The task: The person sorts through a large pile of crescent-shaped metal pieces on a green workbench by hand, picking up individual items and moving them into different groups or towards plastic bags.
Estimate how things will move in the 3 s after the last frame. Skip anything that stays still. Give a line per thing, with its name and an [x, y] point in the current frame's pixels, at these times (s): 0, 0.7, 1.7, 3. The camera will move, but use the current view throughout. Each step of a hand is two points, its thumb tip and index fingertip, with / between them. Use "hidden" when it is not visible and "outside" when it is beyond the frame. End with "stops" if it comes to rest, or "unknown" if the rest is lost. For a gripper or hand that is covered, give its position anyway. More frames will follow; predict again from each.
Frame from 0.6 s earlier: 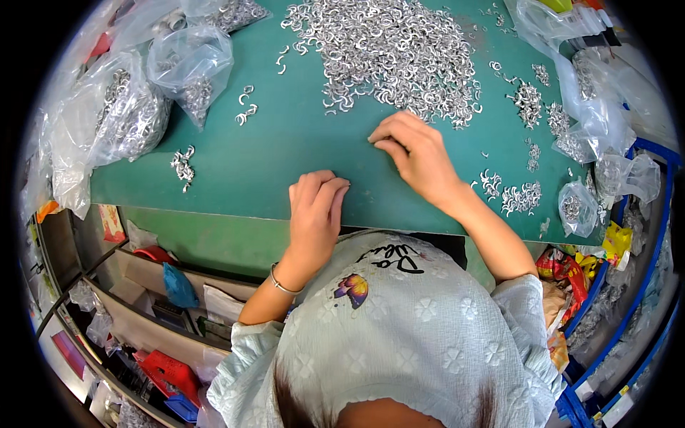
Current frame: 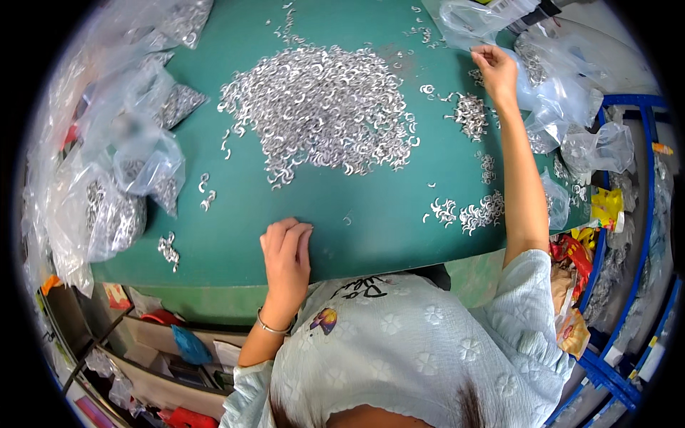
bunch of crescent-shaped metal pieces: hidden [362, 141] [356, 210] [379, 201]
left hand: [307, 233]/[307, 226] [305, 215]/[308, 200] [316, 241]/[322, 228] [341, 219]/[343, 204]
right hand: [471, 52]/[472, 48] [361, 161]/[351, 124] [377, 256]/[361, 218] [387, 240]/[382, 228]

